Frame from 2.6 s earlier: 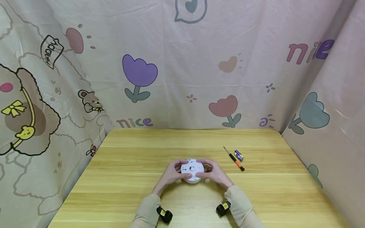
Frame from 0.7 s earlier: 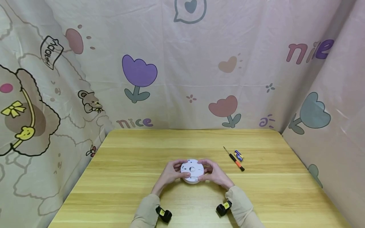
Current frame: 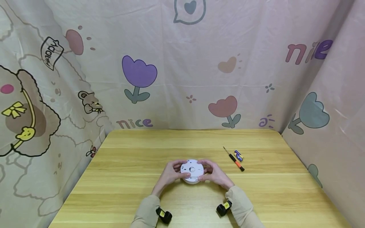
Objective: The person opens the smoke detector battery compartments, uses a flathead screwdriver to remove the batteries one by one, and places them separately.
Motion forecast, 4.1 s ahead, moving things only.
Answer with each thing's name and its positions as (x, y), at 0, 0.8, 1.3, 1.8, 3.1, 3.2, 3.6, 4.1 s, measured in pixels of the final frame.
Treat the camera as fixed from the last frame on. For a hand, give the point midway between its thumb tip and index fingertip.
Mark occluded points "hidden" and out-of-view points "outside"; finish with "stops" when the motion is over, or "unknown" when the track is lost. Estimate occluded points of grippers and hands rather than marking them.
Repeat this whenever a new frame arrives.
round white smoke detector: (192, 172) (192, 170) (190, 166) (190, 166) (191, 164) (191, 164) (191, 164) (191, 169)
left hand: (185, 170) (185, 169) (182, 166) (182, 167) (182, 164) (182, 163) (181, 161) (182, 168)
right hand: (194, 173) (194, 170) (195, 167) (195, 169) (198, 166) (198, 166) (197, 168) (197, 171)

